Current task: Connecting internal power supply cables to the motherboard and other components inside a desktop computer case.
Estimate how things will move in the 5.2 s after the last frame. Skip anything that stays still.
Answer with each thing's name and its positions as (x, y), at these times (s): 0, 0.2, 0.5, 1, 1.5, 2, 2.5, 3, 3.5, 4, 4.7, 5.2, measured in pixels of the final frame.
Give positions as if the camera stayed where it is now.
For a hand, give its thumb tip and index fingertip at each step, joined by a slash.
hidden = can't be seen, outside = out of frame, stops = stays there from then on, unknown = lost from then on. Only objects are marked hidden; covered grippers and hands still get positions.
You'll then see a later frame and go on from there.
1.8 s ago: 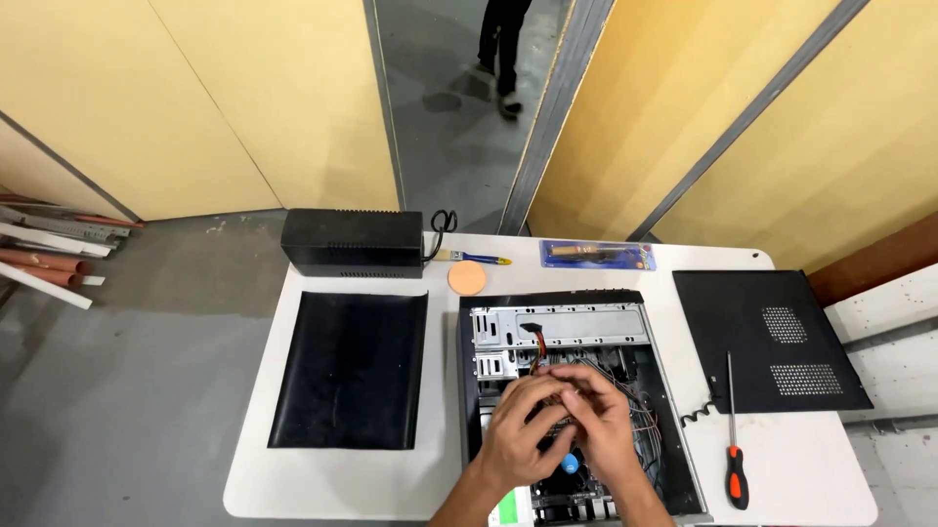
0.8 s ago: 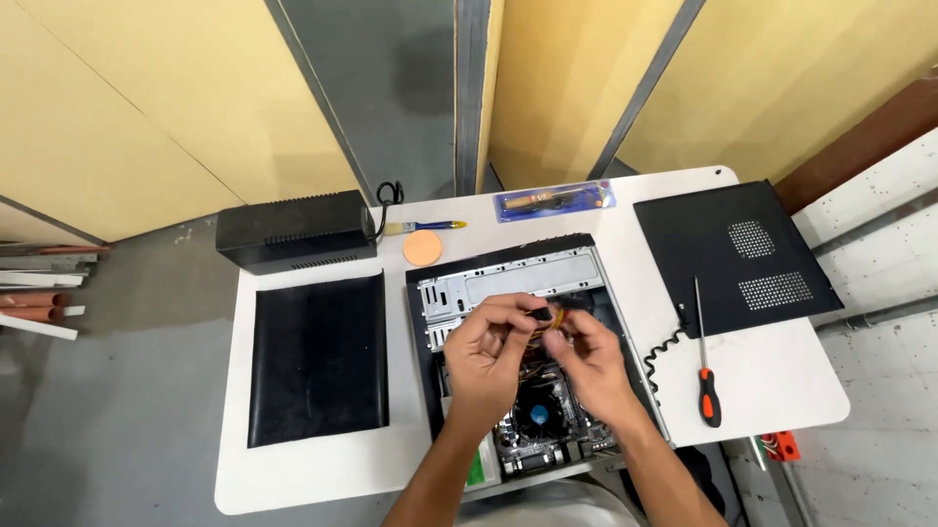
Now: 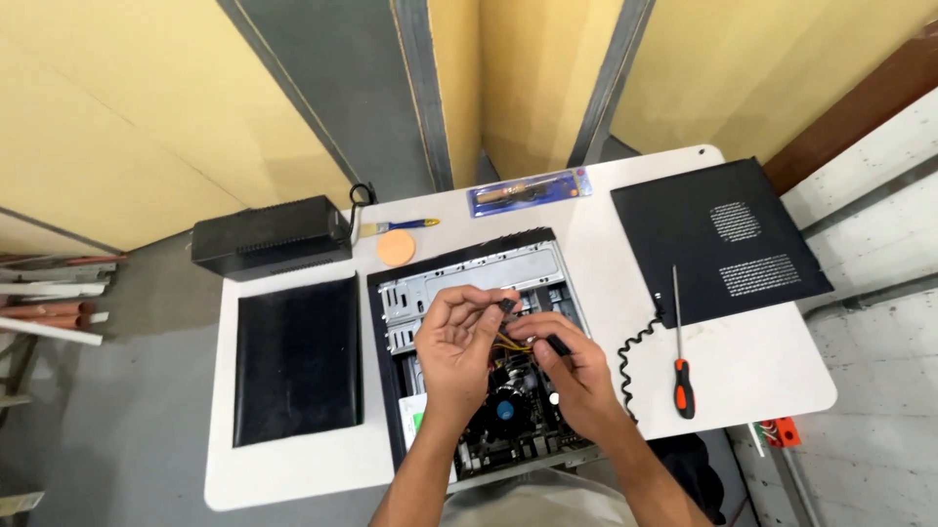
red, yellow and black SATA power cable: (516, 343) (520, 339) (527, 339) (529, 320) (514, 307) (537, 319) (510, 311) (512, 412) (502, 426) (520, 412) (538, 428) (524, 431)
left hand: (496, 308)/(489, 303) (505, 316)/(494, 306) (513, 323)/(509, 303) (510, 300)/(504, 280) (488, 236)/(492, 228) (519, 302)/(529, 283) (515, 313)/(529, 316) (537, 387)/(533, 373) (536, 403)/(533, 390) (491, 382)/(501, 379) (495, 386)/(498, 380) (489, 421)/(500, 417)
right hand: (540, 342)/(512, 336) (543, 337)/(518, 333) (553, 330)/(541, 316) (556, 321)/(554, 299) (558, 321)/(557, 298) (570, 303)/(567, 285) (526, 324)/(526, 310) (554, 411)/(564, 397) (540, 418)/(554, 409) (593, 399)/(601, 397) (641, 408)/(653, 399) (586, 444)/(597, 452)

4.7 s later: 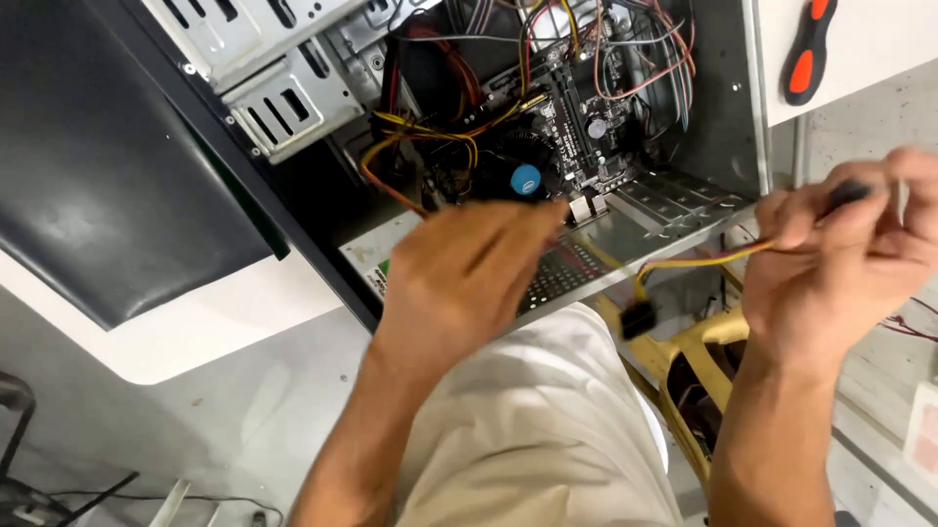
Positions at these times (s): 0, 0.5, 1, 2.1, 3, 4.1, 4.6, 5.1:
red, yellow and black SATA power cable: (639, 281) (623, 305) (590, 315) (566, 351) (554, 347) (592, 314) (624, 268) (583, 252)
left hand: (546, 227)/(553, 213) (554, 315)/(573, 296) (529, 331)/(545, 323) (524, 348)/(540, 337) (510, 325)/(518, 321) (563, 337)/(567, 328) (581, 290)/(592, 263) (522, 269)/(534, 251)
right hand: (864, 196)/(888, 166) (739, 293)/(796, 333) (657, 213)/(664, 210) (659, 256)/(679, 247) (684, 290)/(684, 271) (656, 272)/(666, 271) (576, 184)/(583, 177) (579, 178)/(599, 176)

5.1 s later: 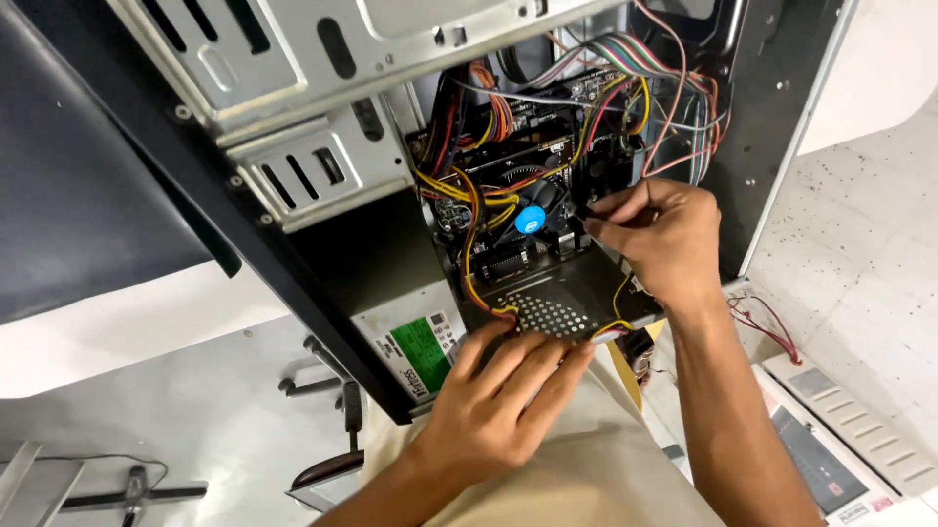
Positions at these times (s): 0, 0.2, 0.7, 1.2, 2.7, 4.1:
red, yellow and black SATA power cable: (608, 328) (588, 334) (592, 327) (588, 337) (604, 324) (603, 310)
left hand: (574, 370)/(583, 347) (554, 386)/(569, 364) (565, 360)/(572, 350) (559, 371)/(567, 358) (560, 365)/(577, 342) (562, 347)/(576, 329)
right hand: (588, 223)/(613, 232) (591, 226)/(630, 229) (600, 209)/(631, 207) (602, 212)/(595, 207) (590, 210)/(589, 215) (578, 218)/(585, 214)

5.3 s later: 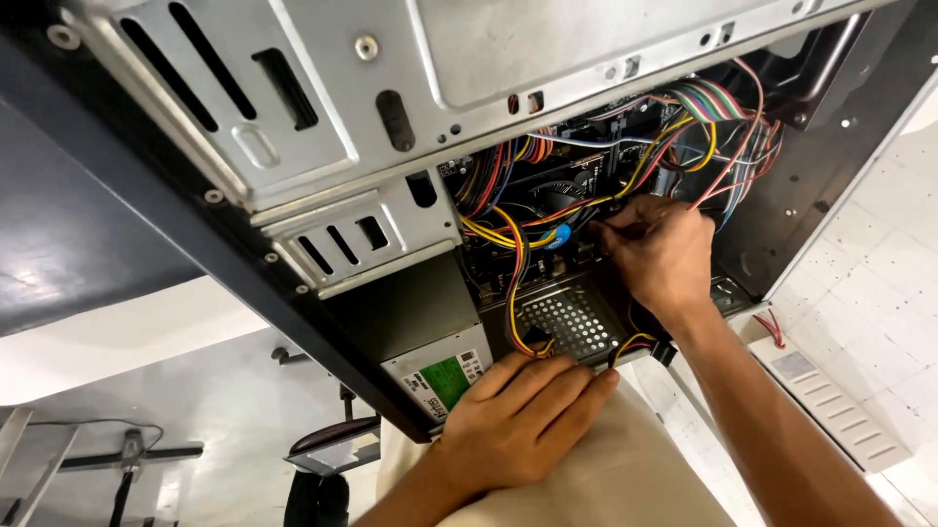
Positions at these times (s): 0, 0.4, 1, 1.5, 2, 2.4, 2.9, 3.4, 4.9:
red, yellow and black SATA power cable: (627, 343) (629, 342) (627, 339) (629, 340) (628, 338) (628, 339) (627, 338) (632, 350) (613, 390)
left hand: (595, 398)/(609, 377) (596, 397)/(612, 377) (595, 393)/(609, 373) (592, 394)/(610, 373) (595, 391)/(609, 371) (597, 392)/(609, 372) (596, 390)/(608, 372) (590, 408)/(608, 386) (596, 445)/(605, 433)
right hand: (596, 228)/(608, 235) (601, 228)/(606, 231) (597, 226)/(607, 230) (600, 227)/(608, 233) (600, 227)/(607, 232) (602, 229)/(607, 232) (607, 230)/(606, 223) (617, 233)/(615, 224) (646, 230)/(648, 231)

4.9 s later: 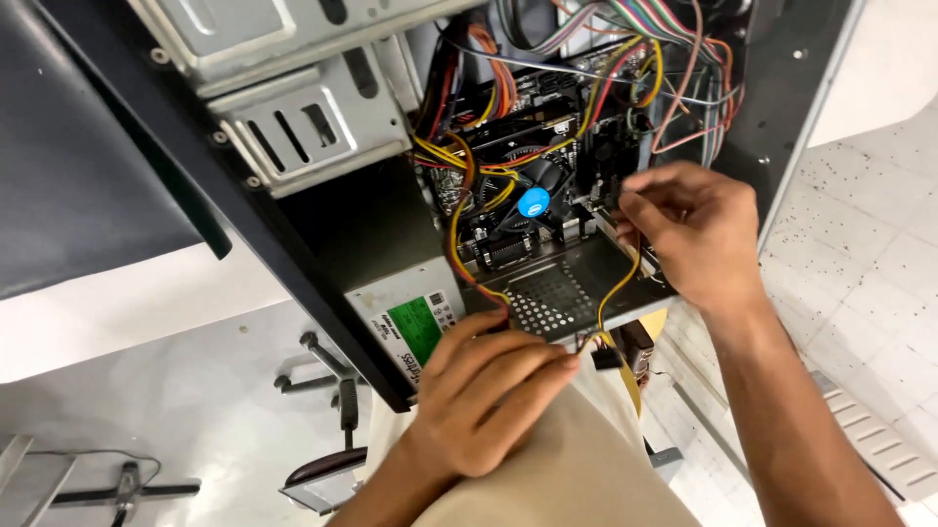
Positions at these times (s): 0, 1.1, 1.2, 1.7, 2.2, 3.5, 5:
red, yellow and black SATA power cable: (589, 338) (577, 289) (578, 289) (578, 285) (579, 285) (571, 285) (550, 250)
left hand: (563, 370)/(572, 359) (549, 313)/(560, 305) (551, 310)/(559, 305) (549, 308)/(562, 303) (551, 309)/(564, 303) (555, 333)/(558, 335) (514, 341)/(538, 329)
right hand: (622, 191)/(624, 193) (584, 186)/(618, 187) (587, 187)/(618, 187) (580, 182)/(617, 176) (586, 178)/(610, 165) (589, 211)/(568, 204) (588, 201)/(593, 200)

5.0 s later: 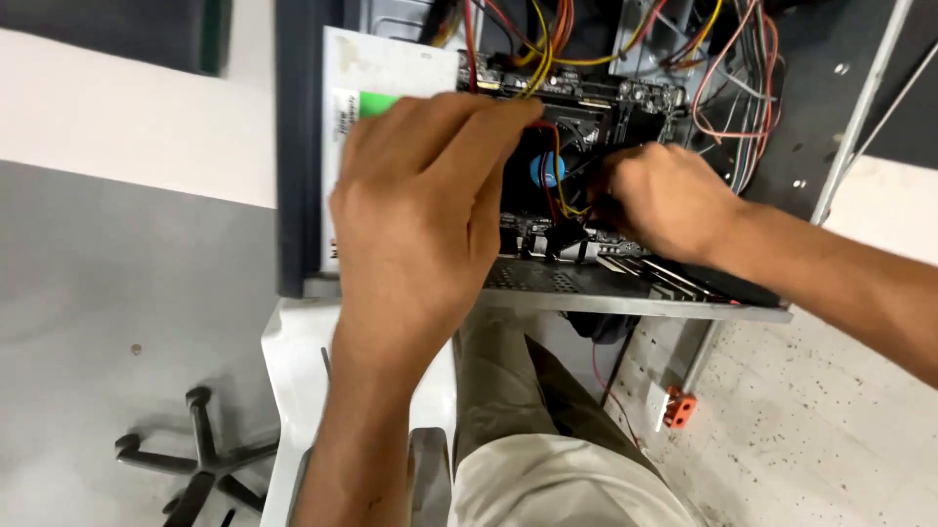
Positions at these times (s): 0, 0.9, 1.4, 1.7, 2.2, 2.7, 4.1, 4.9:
red, yellow and black SATA power cable: (553, 176) (557, 168) (556, 155) (551, 154) (546, 160) (543, 169) (573, 126) (552, 228)
left hand: (490, 129)/(532, 110) (492, 120)/(544, 113) (501, 108)/(541, 106) (495, 108)/(539, 109) (483, 105)/(536, 103) (495, 110)/(537, 108) (533, 110)/(559, 117) (536, 136)/(540, 151)
right hand: (595, 208)/(599, 215) (622, 204)/(609, 197) (595, 192)/(604, 199) (608, 191)/(615, 198) (603, 193)/(603, 194) (627, 201)/(625, 226) (702, 259)/(693, 230) (615, 213)/(626, 221)

